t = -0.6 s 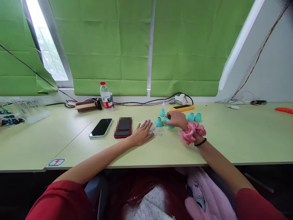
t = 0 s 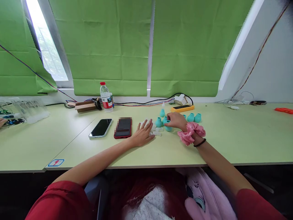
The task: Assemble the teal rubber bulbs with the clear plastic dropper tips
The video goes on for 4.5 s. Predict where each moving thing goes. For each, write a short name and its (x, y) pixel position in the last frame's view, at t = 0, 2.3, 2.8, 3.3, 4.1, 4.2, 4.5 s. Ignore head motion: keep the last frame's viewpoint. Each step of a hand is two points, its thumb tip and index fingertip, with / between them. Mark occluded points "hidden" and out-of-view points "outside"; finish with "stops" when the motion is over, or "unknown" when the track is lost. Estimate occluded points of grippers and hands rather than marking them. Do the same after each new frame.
teal rubber bulb: (163, 113) (163, 113) (161, 114) (159, 101) (155, 135) stops
clear plastic dropper tip: (163, 106) (163, 106) (162, 106) (162, 92) (148, 129) stops

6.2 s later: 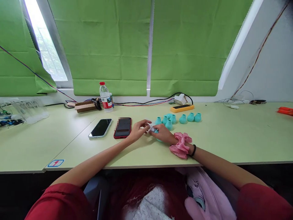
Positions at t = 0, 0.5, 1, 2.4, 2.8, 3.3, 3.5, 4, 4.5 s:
teal rubber bulb: (156, 131) (156, 131) (156, 130) (159, 125) (157, 127) (155, 134) (155, 134) (154, 134) (159, 127)
clear plastic dropper tip: (152, 128) (150, 128) (151, 127) (153, 123) (152, 123) hidden hidden hidden (148, 128)
left hand: (149, 127)/(152, 124) (152, 129)/(155, 127) (152, 128)/(153, 129) (148, 128)/(148, 127) (146, 128)/(149, 126) (153, 129)/(148, 134) (153, 130)/(148, 136) (152, 128)/(146, 136) (148, 123)/(146, 132)
right hand: (150, 132)/(154, 135) (150, 132)/(151, 132) (152, 131)/(151, 127) (153, 125)/(153, 123) (151, 127)/(151, 126) (148, 136)/(150, 135) (149, 136)/(151, 136) (147, 138)/(149, 137) (152, 128)/(155, 128)

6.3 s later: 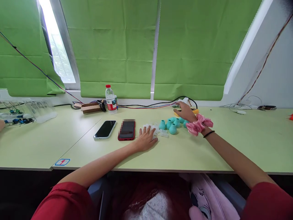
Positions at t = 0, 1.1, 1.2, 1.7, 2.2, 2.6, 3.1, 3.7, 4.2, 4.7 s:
left hand: (158, 139)/(156, 129) (155, 135)/(154, 128) (154, 134)/(154, 127) (155, 136)/(156, 129) (151, 135)/(156, 131) (160, 141)/(163, 137) (157, 136)/(158, 136) (155, 129)/(153, 127) (155, 130)/(154, 128) (156, 132)/(157, 130)
right hand: (174, 110)/(175, 105) (156, 130)/(153, 127) (156, 131)/(153, 126) (157, 131)/(155, 129) (158, 130)/(156, 129) (160, 126)/(157, 125) (162, 133)/(163, 131) (159, 131)/(157, 128) (158, 133)/(154, 128) (158, 135)/(156, 129)

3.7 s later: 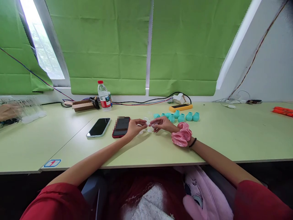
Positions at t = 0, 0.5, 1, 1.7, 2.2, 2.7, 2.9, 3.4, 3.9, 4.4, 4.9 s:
left hand: (148, 125)/(147, 123) (149, 126)/(148, 124) (150, 128)/(151, 126) (149, 126)/(150, 127) (148, 128)/(151, 127) (148, 127)/(151, 128) (148, 128)/(150, 128) (149, 127)/(150, 127) (149, 128)/(150, 125) (148, 129)/(153, 125) (149, 125)/(150, 124)

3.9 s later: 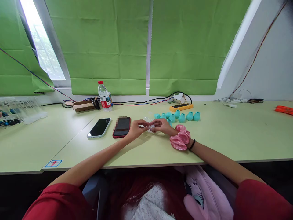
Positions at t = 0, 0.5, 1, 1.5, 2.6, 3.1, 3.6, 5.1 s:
teal rubber bulb: (169, 122) (169, 122) (169, 122) (169, 122) (166, 121) (166, 120) (157, 133) (157, 127)
right hand: (151, 130)/(150, 126) (153, 125)/(152, 122) (151, 129)/(150, 124) (152, 130)/(150, 123) (161, 117)/(162, 116) (163, 117)/(165, 116) (153, 125)/(153, 125) (153, 133)/(154, 130)

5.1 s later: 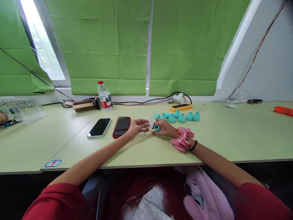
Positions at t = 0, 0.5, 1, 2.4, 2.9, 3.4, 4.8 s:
teal rubber bulb: (157, 128) (157, 129) (156, 129) (164, 134) (164, 133) (163, 132) (158, 127)
clear plastic dropper tip: (150, 126) (152, 127) (152, 127) (156, 132) (162, 137) (156, 126) (151, 123)
left hand: (149, 125)/(149, 123) (151, 129)/(151, 126) (152, 129)/(152, 127) (158, 135)/(159, 132) (161, 142)/(163, 140) (154, 132)/(156, 121) (147, 122)/(146, 121)
right hand: (153, 133)/(153, 130) (154, 131)/(156, 129) (156, 131)/(153, 125) (159, 140)/(160, 137) unknown

